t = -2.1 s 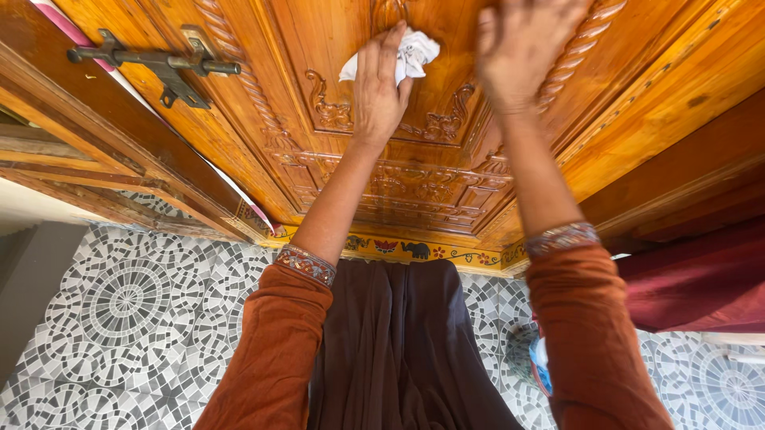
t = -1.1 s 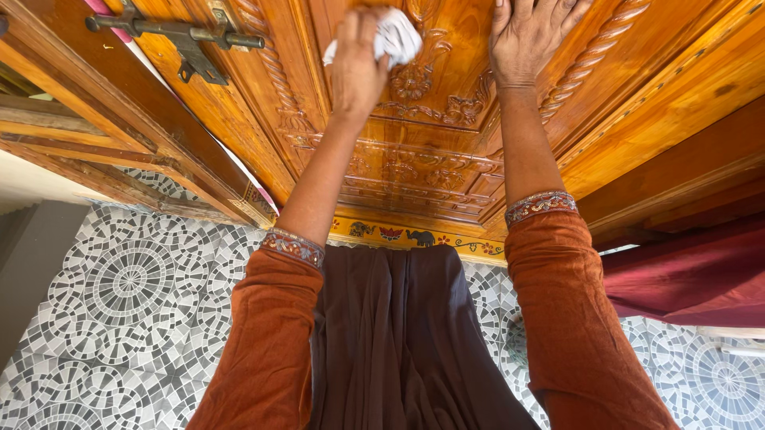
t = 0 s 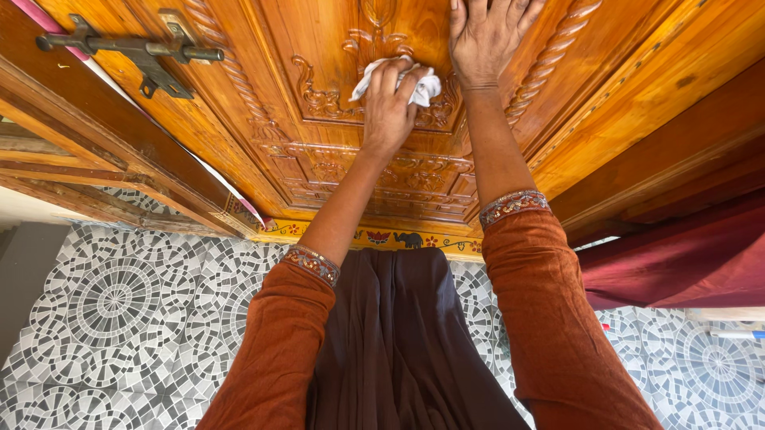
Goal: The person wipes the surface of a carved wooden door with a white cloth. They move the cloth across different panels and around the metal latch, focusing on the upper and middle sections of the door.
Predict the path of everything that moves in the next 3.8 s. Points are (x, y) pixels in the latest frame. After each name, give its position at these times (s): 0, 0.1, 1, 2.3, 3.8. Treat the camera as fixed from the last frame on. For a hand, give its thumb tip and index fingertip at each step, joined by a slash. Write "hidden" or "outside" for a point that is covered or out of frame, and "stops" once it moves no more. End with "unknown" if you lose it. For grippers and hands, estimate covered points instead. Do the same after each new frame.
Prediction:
white cloth: (402, 81) (415, 69) (387, 63) (388, 58) (387, 5)
left hand: (412, 99)/(424, 68) (426, 87)/(438, 51) (389, 76)/(416, 59) (386, 67)/(381, 27) (381, 133)/(366, 101)
right hand: (460, 0)/outside outside outside (450, 2)/outside (398, 43)/(378, 5)

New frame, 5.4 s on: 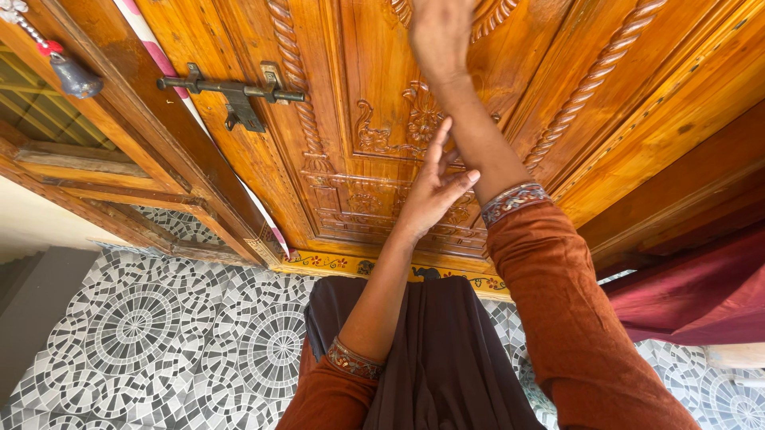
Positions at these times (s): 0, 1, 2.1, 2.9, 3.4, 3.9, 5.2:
white cloth: hidden (466, 76) (525, 108) (525, 126) (532, 134) (548, 138) (545, 150)
left hand: (476, 176)/(446, 119) (499, 218)/(487, 178) (549, 257)/(524, 202) (556, 270)/(537, 222) (552, 275)/(538, 231) (548, 247)/(534, 201) (547, 266)/(538, 224)
right hand: outside (478, 98)/(451, 77) (515, 138)/(547, 103) (518, 148)/(549, 121) (531, 156)/(548, 127) (531, 165)/(550, 134) (535, 177)/(547, 141)

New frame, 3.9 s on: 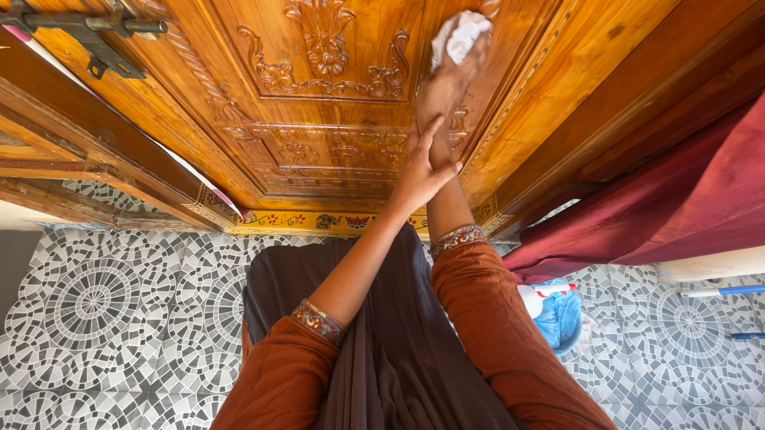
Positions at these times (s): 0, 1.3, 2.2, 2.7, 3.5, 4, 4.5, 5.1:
white cloth: (460, 37) (461, 53) (486, 81) (469, 78) (487, 89) (474, 84) (445, 91) (389, 92)
left hand: (460, 166)/(441, 114) (460, 186)/(449, 141) (484, 212)/(481, 167) (475, 196)/(461, 151) (470, 205)/(465, 163) (464, 198)/(459, 156) (448, 196)/(438, 155) (411, 185)/(396, 148)
right hand: (448, 74)/(459, 31) (456, 89)/(460, 40) (483, 95)/(500, 65) (458, 97)/(485, 61) (479, 107)/(504, 83) (466, 94)/(495, 82) (438, 102)/(464, 87) (380, 99)/(405, 85)

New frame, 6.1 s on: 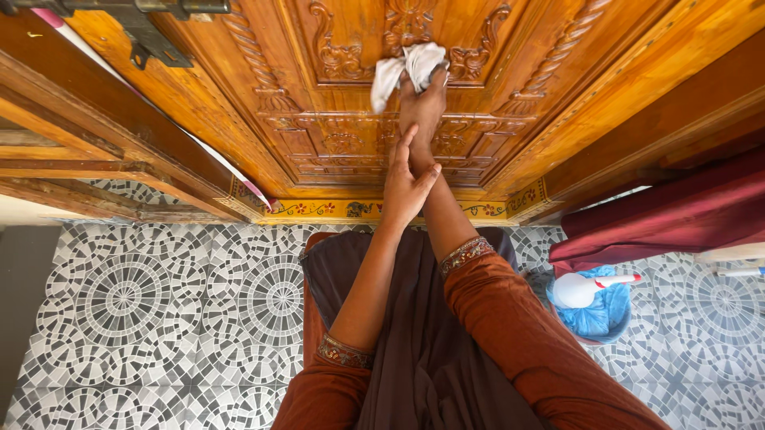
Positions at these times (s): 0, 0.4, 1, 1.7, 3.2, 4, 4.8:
white cloth: (409, 70) (342, 52) (355, 82) (497, 68) (548, 80) (499, 102) (472, 108)
left hand: (438, 165)/(414, 124) (389, 150)/(345, 114) (400, 169)/(361, 134) (507, 197)/(487, 148) (569, 223)/(559, 174) (545, 224)/(536, 184) (492, 194)/(469, 156)
right hand: (405, 75)/(440, 63) (342, 65)/(360, 48) (354, 99)/(364, 76) (490, 90)/(517, 66) (540, 92)/(564, 71) (497, 118)/(510, 96) (472, 111)/(496, 103)

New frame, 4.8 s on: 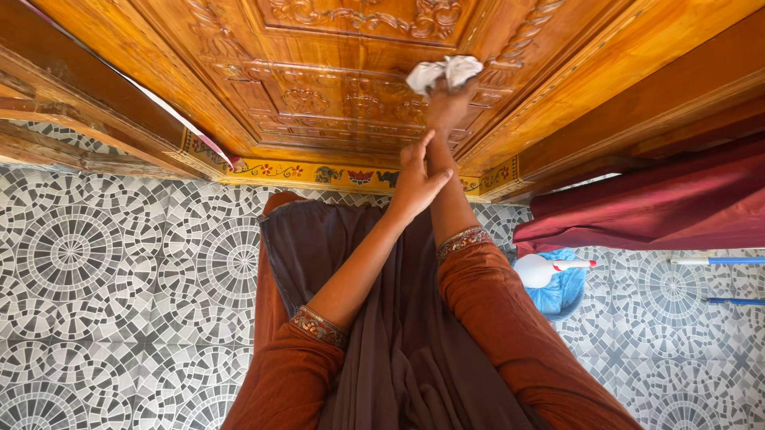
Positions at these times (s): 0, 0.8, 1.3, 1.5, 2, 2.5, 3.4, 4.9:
white cloth: (443, 73) (362, 62) (334, 47) (325, 61) (239, 19) (257, 42) outside hidden
left hand: (451, 170)/(430, 127) (376, 142)/(351, 105) (324, 118)/(302, 87) (302, 95)/(279, 67) (240, 24)/(212, 8) (252, 38)/(224, 15) outside unknown
right hand: (442, 77)/(469, 71) (371, 60)/(381, 50) (347, 50)/(361, 43) (331, 58)/(349, 51) (295, 62)/(281, 42) (317, 56)/(310, 17) outside unknown

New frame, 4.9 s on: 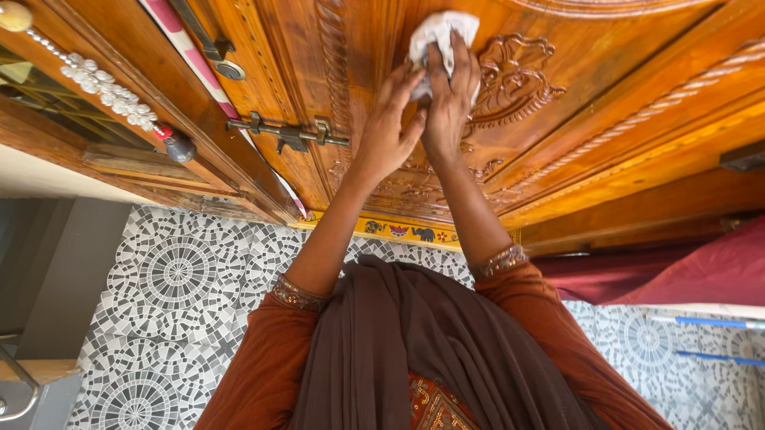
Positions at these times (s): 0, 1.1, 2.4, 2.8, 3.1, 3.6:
white cloth: (442, 45) (541, 52) (574, 81) (589, 97) (570, 80) (547, 83)
left hand: (425, 112)/(423, 60) (524, 113)/(534, 59) (569, 137)/(584, 84) (575, 144)/(584, 98) (569, 119)/(564, 84) (534, 124)/(538, 82)
right hand: (431, 76)/(431, 45) (533, 69)/(543, 42) (552, 104)/(577, 79) (562, 108)/(576, 87) (561, 96)/(583, 79) (529, 99)/(545, 82)

